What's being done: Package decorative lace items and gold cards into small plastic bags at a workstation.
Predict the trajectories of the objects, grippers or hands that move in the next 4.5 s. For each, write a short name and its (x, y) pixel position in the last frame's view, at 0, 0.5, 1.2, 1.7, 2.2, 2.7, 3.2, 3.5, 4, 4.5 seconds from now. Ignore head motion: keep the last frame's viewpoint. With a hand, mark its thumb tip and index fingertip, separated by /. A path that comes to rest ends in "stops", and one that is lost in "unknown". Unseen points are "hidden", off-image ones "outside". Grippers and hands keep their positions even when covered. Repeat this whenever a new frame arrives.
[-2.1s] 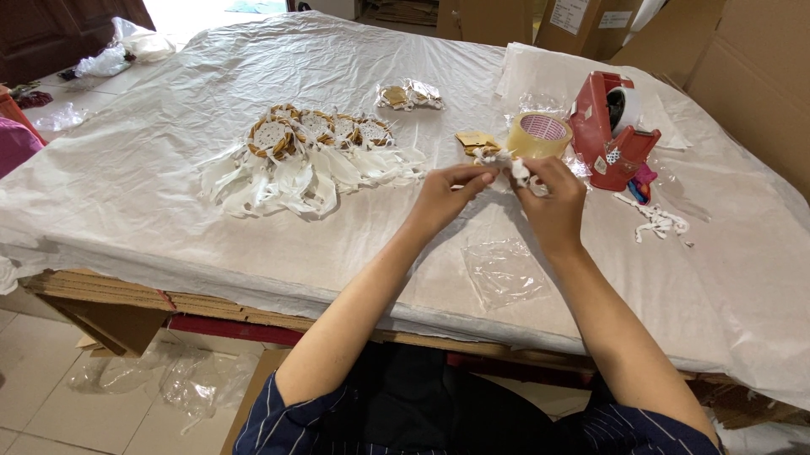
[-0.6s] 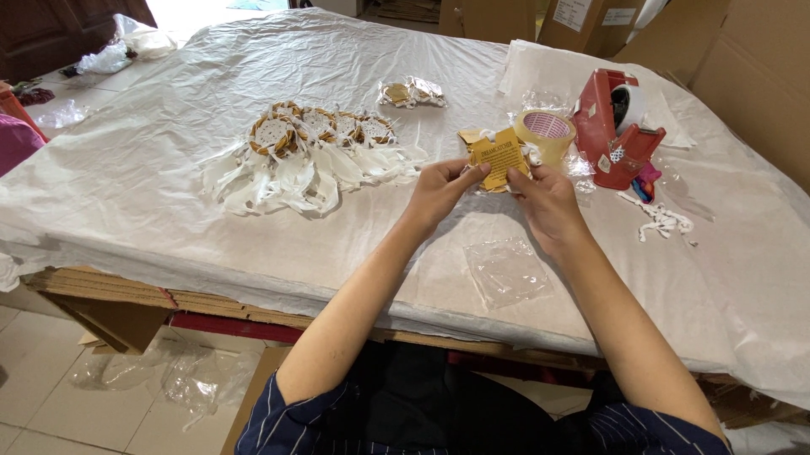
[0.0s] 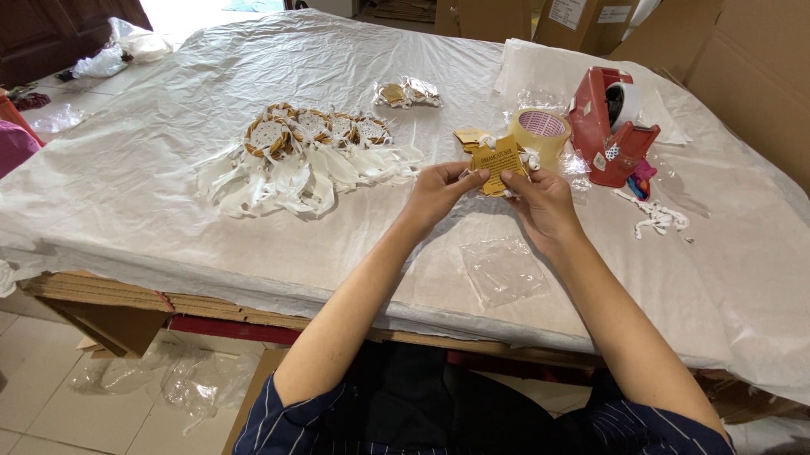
white lace ornament with gold card: (500, 166) (547, 142) (567, 140) (544, 147) (545, 148) (533, 153) (497, 182) (505, 173) (518, 164) (535, 153)
small clear plastic bag: (504, 270) (504, 270) (487, 172) (494, 175) (503, 170) (506, 178) (487, 178) (496, 176) (505, 183) (510, 172)
left hand: (495, 174)/(492, 166) (501, 179)/(488, 174) (470, 183)/(451, 151) (491, 216)/(475, 150) (476, 198)/(482, 180) (489, 190)/(485, 167) (464, 160)/(461, 152) (474, 166)/(478, 162) (486, 198)/(488, 192) (486, 202)/(476, 120)
right hand: (497, 169)/(503, 164) (553, 143)/(560, 156) (575, 137)/(574, 146) (551, 148)/(553, 157) (551, 149)/(551, 153) (542, 154)/(539, 155) (502, 178)/(504, 180) (511, 168)/(511, 170) (525, 160)/(524, 159) (545, 153)/(543, 155)

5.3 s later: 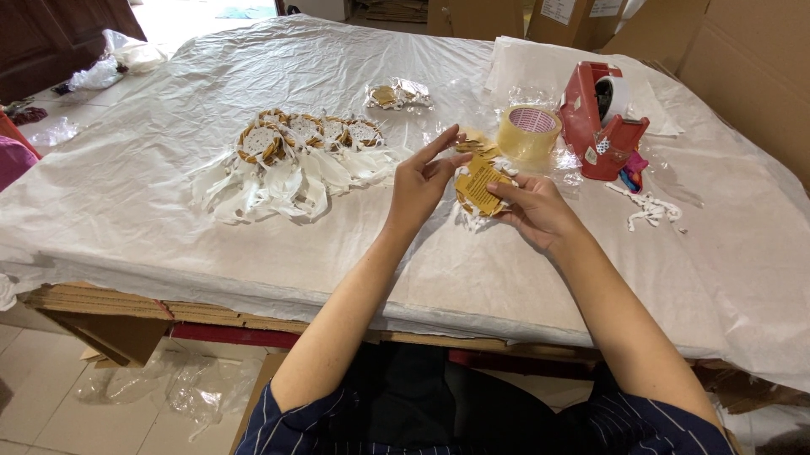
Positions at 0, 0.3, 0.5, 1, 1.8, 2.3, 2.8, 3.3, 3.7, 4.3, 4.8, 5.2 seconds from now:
white lace ornament with gold card: (482, 187) (480, 193) (485, 185) (504, 169) (493, 178) (494, 175) (491, 175) (489, 181) (487, 183) (496, 173) (503, 167) (497, 170)
small clear plastic bag: (463, 142) (462, 136) (461, 137) (461, 143) (473, 140) (466, 132) (462, 130) (465, 129) (463, 125) (466, 129) (476, 128) (472, 126)
left hand: (452, 162)/(453, 124) (453, 169)/(467, 130) (455, 175)/(472, 134) (465, 187)/(477, 133) (465, 178)/(455, 108) (465, 159)/(426, 96) (471, 161)/(418, 97) (473, 162)/(423, 92) (460, 155)/(419, 103) (465, 158)/(440, 105) (472, 172)/(461, 148) (465, 179)/(459, 158)
right hand: (487, 184)/(485, 179) (485, 188)/(483, 185) (491, 181)/(487, 178) (510, 163)/(505, 160) (496, 174)/(495, 176) (497, 168)/(498, 167) (492, 172)/(493, 170) (492, 175)/(491, 170) (490, 183)/(489, 178) (499, 168)/(503, 163) (505, 159)/(513, 159) (498, 163)/(507, 161)

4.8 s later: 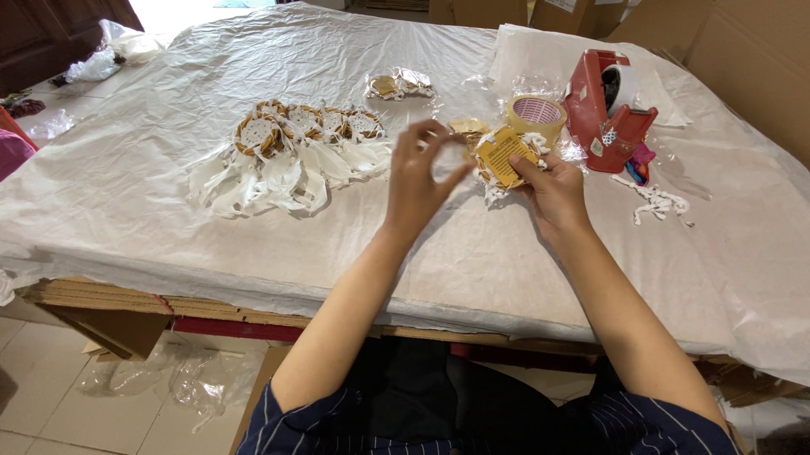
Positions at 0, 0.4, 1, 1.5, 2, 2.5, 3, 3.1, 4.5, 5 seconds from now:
white lace ornament with gold card: (506, 159) (500, 163) (493, 170) (498, 168) (491, 179) (495, 194) (488, 192) (492, 188) (512, 151) (501, 166)
small clear plastic bag: (478, 119) (475, 117) (474, 118) (482, 116) (484, 123) (466, 112) (482, 118) (484, 118) (507, 141) (486, 154)
left hand: (475, 164)/(464, 139) (467, 171)/(461, 150) (456, 154)/(451, 152) (459, 158)/(455, 145) (467, 152)/(462, 153) (452, 141)/(446, 140) (477, 159)/(474, 156) (477, 158)/(474, 155) (483, 172)/(476, 167) (476, 161)/(469, 161)
right hand: (509, 151)/(516, 150) (501, 155)/(510, 153) (493, 165)/(497, 159) (499, 164)/(502, 156) (492, 174)/(493, 171) (499, 189)/(494, 183) (493, 187)/(486, 180) (497, 182)/(490, 176) (507, 152)/(516, 147) (485, 170)/(496, 165)

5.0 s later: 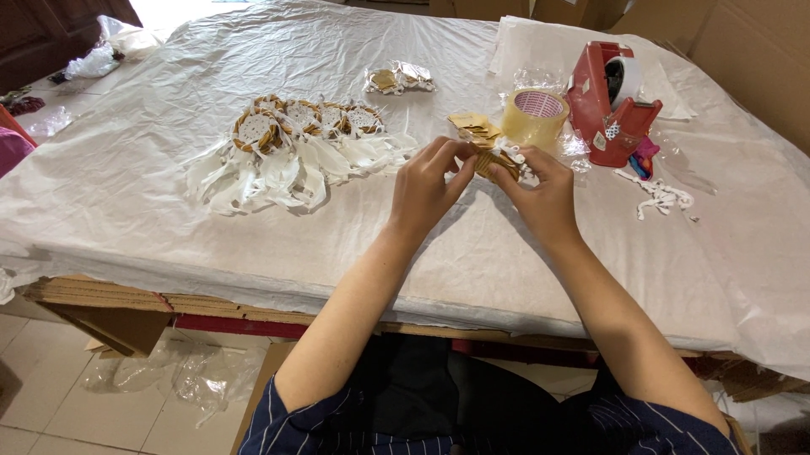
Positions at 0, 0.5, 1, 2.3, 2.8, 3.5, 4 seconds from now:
white lace ornament with gold card: (502, 161) (499, 163) (520, 138) (495, 159) (492, 173) (481, 184) (478, 177)
small clear plastic bag: (487, 149) (490, 154) (512, 131) (466, 139) (464, 168) (457, 177) (469, 173)
left hand: (477, 155)/(470, 156) (483, 167)/(476, 165) (478, 153)/(421, 103) (489, 168)/(479, 138) (471, 174)/(479, 145) (468, 180)/(473, 152) (483, 188)/(481, 180)
right hand: (486, 165)/(497, 160) (490, 169)/(499, 163) (519, 140)/(527, 130) (492, 157)/(496, 151) (498, 168)/(493, 162) (486, 180)/(482, 175) (483, 175)/(482, 167)

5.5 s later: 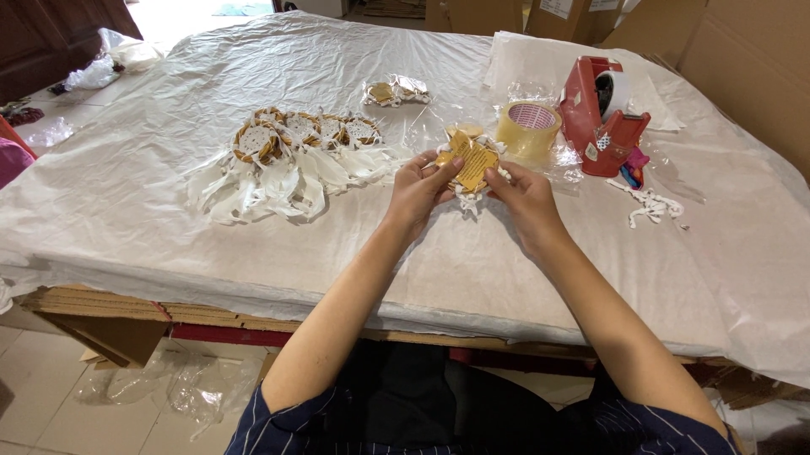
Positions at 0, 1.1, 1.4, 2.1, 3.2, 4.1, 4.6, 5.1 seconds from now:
white lace ornament with gold card: (471, 167) (465, 166) (464, 172) (458, 164) (472, 176) (476, 189) stops
small clear plastic bag: (463, 159) (456, 162) (457, 168) (458, 166) (472, 176) (476, 186) (477, 174) (474, 178)
left hand: (465, 158)/(451, 156) (454, 160)/(451, 167) (463, 171)/(458, 181) (475, 180)/(469, 179) (478, 201)/(463, 148) (476, 204)/(489, 159) (467, 156)/(451, 144) (459, 154)/(452, 154)
right hand: (484, 167)/(481, 161) (483, 178)/(480, 164) (482, 184)/(478, 182) (480, 187)/(488, 160) (480, 185)/(475, 168) (489, 185)/(489, 159) (506, 158)/(505, 149) (508, 157)/(506, 153)

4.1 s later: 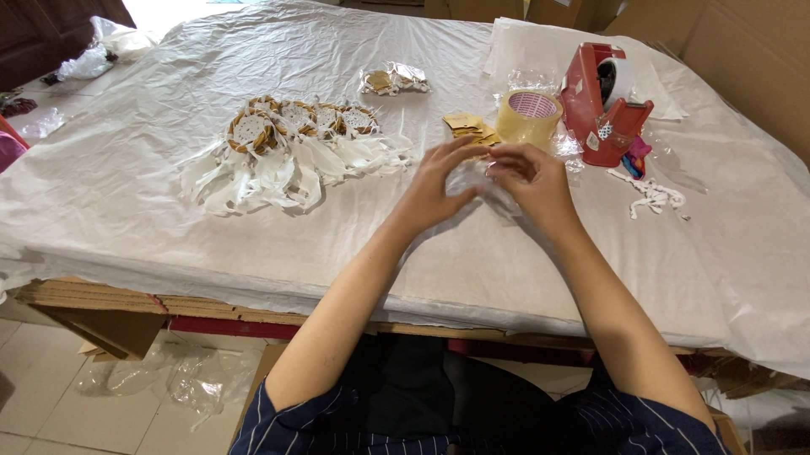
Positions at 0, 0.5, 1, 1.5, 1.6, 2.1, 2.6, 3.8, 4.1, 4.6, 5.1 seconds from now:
left hand: (476, 196)/(489, 150) (467, 146)/(451, 134) (459, 144)/(452, 144) (461, 138)/(458, 130) (454, 137)/(453, 129) (457, 143)/(452, 138) (465, 180)/(453, 176) (454, 180)/(448, 180) (452, 177)/(446, 179) stops
right hand: (490, 176)/(489, 149) (507, 149)/(506, 138) (509, 147)/(507, 143) (515, 142)/(513, 134) (524, 140)/(518, 140) (513, 147)/(518, 143) (491, 181)/(496, 170) (496, 178)/(493, 181) (495, 177)/(491, 180) (490, 185)/(492, 185) (491, 183)/(494, 183)

